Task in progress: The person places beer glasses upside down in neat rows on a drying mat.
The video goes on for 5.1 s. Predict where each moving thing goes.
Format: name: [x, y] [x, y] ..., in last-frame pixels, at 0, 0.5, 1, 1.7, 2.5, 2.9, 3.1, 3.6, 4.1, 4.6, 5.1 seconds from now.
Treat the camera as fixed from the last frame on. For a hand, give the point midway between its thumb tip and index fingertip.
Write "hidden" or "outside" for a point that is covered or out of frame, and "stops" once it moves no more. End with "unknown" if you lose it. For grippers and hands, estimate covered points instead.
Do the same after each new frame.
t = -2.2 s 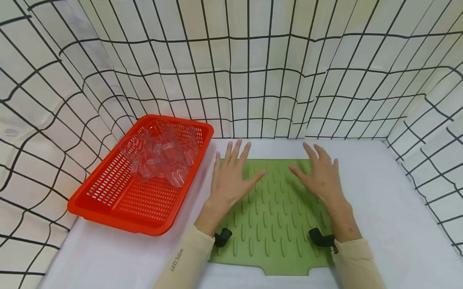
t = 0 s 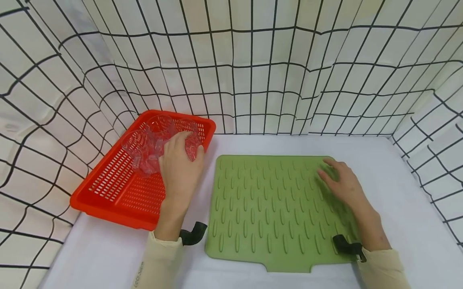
clear glass beer mug: [175, 159] [175, 159] [175, 159] [177, 157] [174, 157] [172, 154] [169, 153] [165, 149] [173, 142] [183, 140] [189, 140]
left hand: [188, 140] [178, 141] [174, 144] [171, 147] [162, 147] [158, 144] [154, 141] [146, 133] [151, 130] [158, 131] [164, 132]
right hand: [311, 164] [312, 167] [315, 171] stops

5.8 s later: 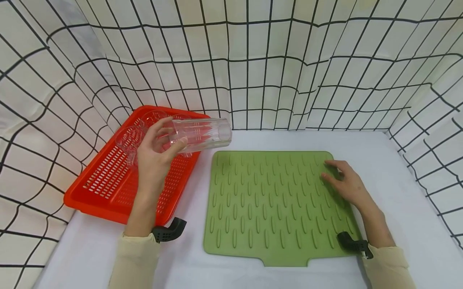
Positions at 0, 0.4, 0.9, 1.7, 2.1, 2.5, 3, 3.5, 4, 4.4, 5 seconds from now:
clear glass beer mug: [198, 135] [206, 136] [213, 139] [227, 143] [233, 145] [236, 147] [243, 152] [248, 155] [250, 158] [250, 158] [254, 151]
left hand: [170, 128] [178, 129] [186, 133] [199, 136] [203, 138] [206, 139] [213, 142] [216, 144] [219, 147] [217, 148] [222, 158]
right hand: [314, 168] [315, 166] [314, 160] [300, 151] [290, 151] [279, 152] [265, 154] [260, 157] [258, 159] [258, 156] [259, 148]

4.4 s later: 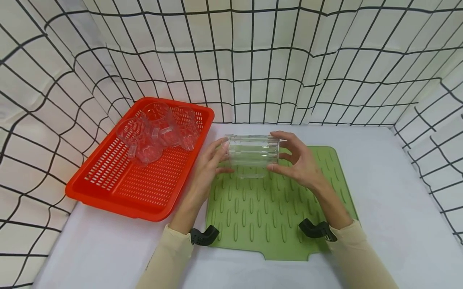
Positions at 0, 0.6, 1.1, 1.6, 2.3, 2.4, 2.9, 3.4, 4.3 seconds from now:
clear glass beer mug: [252, 153] [257, 146] [259, 144] [259, 143] [256, 144] [256, 144] [251, 143] [246, 143] [240, 144]
left hand: [219, 142] [224, 153] [220, 161] [220, 172] [225, 195] [225, 196] [223, 202] [224, 209] [223, 209]
right hand: [261, 151] [262, 143] [262, 140] [263, 138] [255, 137] [254, 137] [247, 135] [240, 136] [231, 134]

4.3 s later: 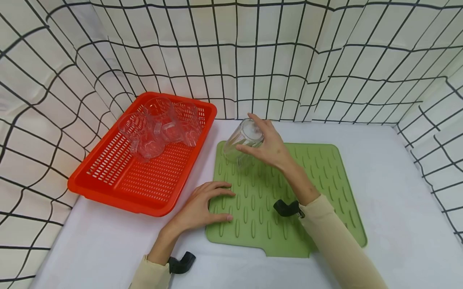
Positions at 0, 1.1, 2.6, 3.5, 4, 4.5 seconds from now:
right hand: [234, 130] [229, 134] [228, 134] [229, 136] [235, 136] [248, 140]

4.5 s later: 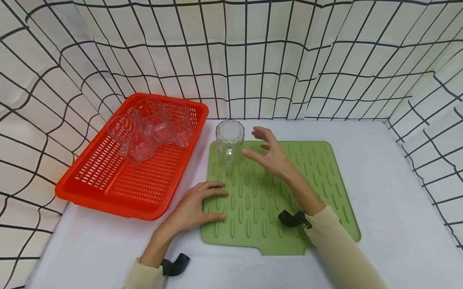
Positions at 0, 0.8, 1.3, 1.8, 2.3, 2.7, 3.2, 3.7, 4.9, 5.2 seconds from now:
left hand: [219, 205] [219, 194] [214, 176] [206, 160] [196, 145] [189, 136] [182, 129] [172, 119] [162, 108] [163, 109]
right hand: [240, 140] [261, 144] [270, 146] [279, 148] [288, 150] [295, 152] [300, 154] [304, 157] [314, 164] [315, 166]

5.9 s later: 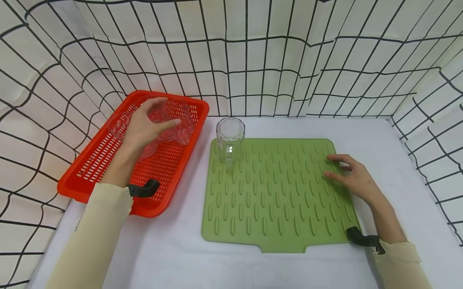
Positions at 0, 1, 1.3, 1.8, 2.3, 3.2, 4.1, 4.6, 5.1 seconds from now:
clear glass beer mug: [158, 117] [161, 117] [163, 118] [167, 119] [167, 119] [170, 120] [175, 122] [171, 121] [166, 118]
left hand: [164, 110] [166, 109] [168, 110] [169, 113] [166, 112] [167, 112] [171, 116] [167, 113] [161, 105]

